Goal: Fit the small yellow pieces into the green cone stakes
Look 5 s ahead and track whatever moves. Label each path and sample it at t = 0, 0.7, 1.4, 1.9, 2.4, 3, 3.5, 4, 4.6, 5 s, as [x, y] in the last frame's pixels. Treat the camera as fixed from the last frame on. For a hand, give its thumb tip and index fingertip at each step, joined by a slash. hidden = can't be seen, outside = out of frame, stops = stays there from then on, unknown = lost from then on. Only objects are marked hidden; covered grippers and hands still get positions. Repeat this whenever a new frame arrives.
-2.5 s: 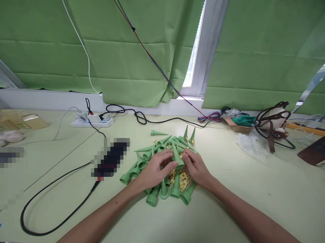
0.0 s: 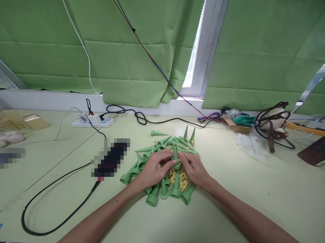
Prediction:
green cone stake: [176, 159] [173, 158] [172, 156] [172, 156] [172, 155] [172, 155] [171, 154] [166, 155] [165, 158] [165, 159]
small yellow valve piece: hidden [178, 160] [175, 162] [175, 163] [174, 163] [175, 163] [175, 160] [172, 154] hidden hidden
left hand: [177, 160]/[170, 168] [174, 153]/[171, 164] [174, 153]/[169, 166] [174, 153]/[170, 166] [173, 152]/[171, 166] [173, 152]/[171, 165] [173, 152]/[170, 158] [172, 156]/[173, 151] [171, 155]/[173, 156] [172, 156]/[174, 155]
right hand: [180, 153]/[187, 165] [175, 161]/[180, 167] [173, 164]/[176, 169] [173, 163]/[176, 169] [173, 164]/[177, 170] [172, 164]/[179, 169] [174, 160]/[179, 164] [183, 151]/[184, 156] [182, 154]/[181, 157] [179, 156]/[179, 160]

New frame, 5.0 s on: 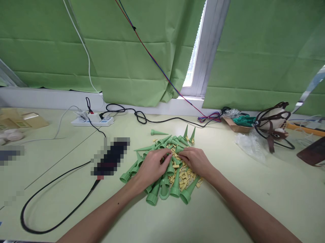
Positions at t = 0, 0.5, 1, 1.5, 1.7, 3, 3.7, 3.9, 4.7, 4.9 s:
left hand: [172, 155]/[174, 155] [172, 155]/[174, 155] [173, 156]/[174, 157] [173, 157]/[172, 161] [172, 157]/[173, 160] [172, 156]/[174, 159] [170, 156]/[176, 158] stops

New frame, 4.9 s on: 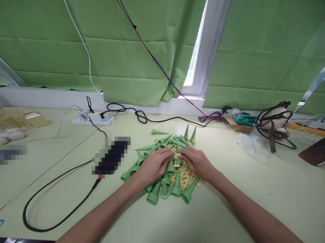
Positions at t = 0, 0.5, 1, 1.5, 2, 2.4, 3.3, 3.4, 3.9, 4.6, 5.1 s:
green cone stake: hidden hidden [165, 159] [165, 160] hidden hidden [165, 152] [164, 150] [162, 150] [166, 147] [168, 150]
left hand: [171, 156]/[178, 157] [170, 153]/[176, 154] [172, 156]/[175, 157] [173, 157]/[178, 155] [178, 162]/[177, 161] [178, 162]/[175, 167] [170, 152]/[173, 151] [169, 150]/[171, 149] [167, 148]/[170, 146] [170, 149]/[169, 138] [175, 152]/[174, 154]

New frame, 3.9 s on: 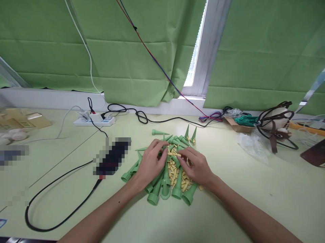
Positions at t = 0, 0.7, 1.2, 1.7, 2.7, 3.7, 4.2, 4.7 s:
green cone stake: [163, 150] [167, 147] [169, 151] stops
left hand: [167, 149]/[170, 146] [170, 149]/[169, 138] [175, 152]/[175, 154] [176, 154]/[176, 155] stops
right hand: [181, 157]/[177, 156] [179, 159]/[175, 156] [181, 157]/[176, 155] [180, 156]/[177, 156] [181, 155]/[182, 163] [180, 157]/[178, 159] [179, 157]/[177, 153] [181, 157]/[179, 157]

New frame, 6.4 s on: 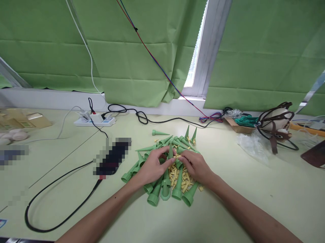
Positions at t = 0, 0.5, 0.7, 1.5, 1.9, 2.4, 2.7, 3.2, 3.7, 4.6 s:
right hand: [180, 158]/[181, 163] [180, 158]/[178, 156] [181, 158]/[179, 157] [179, 157]/[179, 157] [180, 158]/[179, 158] [180, 158]/[180, 161] stops

